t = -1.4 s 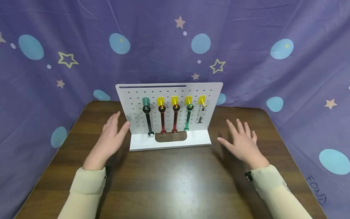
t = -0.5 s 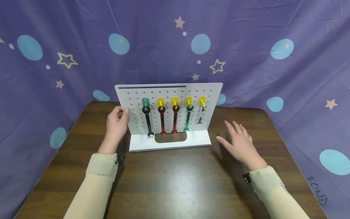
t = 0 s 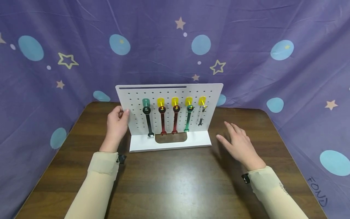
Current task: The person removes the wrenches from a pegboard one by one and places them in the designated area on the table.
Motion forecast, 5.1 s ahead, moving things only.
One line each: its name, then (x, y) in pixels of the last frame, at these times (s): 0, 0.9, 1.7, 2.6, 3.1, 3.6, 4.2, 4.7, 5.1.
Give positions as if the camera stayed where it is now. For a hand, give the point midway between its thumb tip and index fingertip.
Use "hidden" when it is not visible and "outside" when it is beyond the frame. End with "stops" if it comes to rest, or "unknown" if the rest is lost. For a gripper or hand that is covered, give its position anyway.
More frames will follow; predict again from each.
small silver wrench: (202, 116) (202, 116) (202, 116) (204, 121) (205, 122) stops
right hand: (217, 128) (205, 123) (197, 118) (198, 124) (200, 125) (200, 124) stops

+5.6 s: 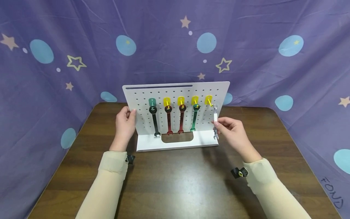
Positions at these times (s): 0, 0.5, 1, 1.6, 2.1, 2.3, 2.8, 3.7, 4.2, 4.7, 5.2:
small silver wrench: (215, 123) (220, 127) (224, 130) (228, 134) (230, 136) (230, 138) (230, 140) (230, 146) (228, 147) (228, 149) (227, 150)
right hand: (210, 123) (215, 128) (219, 131) (222, 135) (224, 137) (225, 139) (225, 141) (226, 146) (226, 149) (226, 150) (226, 152)

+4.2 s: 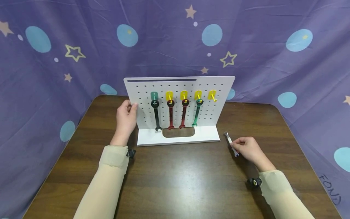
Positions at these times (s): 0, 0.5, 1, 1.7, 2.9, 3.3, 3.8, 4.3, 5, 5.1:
small silver wrench: (231, 144) (231, 146) (230, 147) (230, 148) (228, 136) stops
right hand: (227, 145) (227, 147) (227, 148) (227, 151) (219, 138) (214, 133) (207, 130) (202, 126) (196, 120) (196, 120)

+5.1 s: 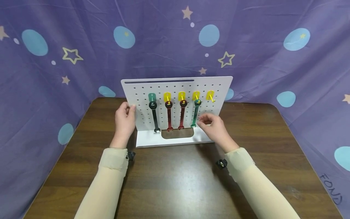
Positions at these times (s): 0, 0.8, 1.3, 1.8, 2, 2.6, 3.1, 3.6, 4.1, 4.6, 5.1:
green wrench: (196, 114) (195, 115) (194, 118) (195, 120) (196, 121) (197, 122) stops

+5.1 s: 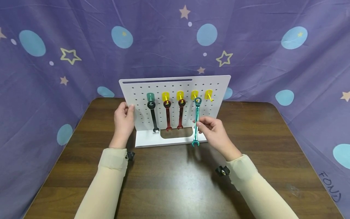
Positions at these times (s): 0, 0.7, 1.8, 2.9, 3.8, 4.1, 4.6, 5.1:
green wrench: (197, 122) (204, 124) (216, 129) (227, 133) (232, 138) (233, 139) (235, 142) (235, 143)
right hand: (192, 123) (199, 125) (211, 130) (222, 133) (228, 137) (228, 138) (231, 141) (231, 141)

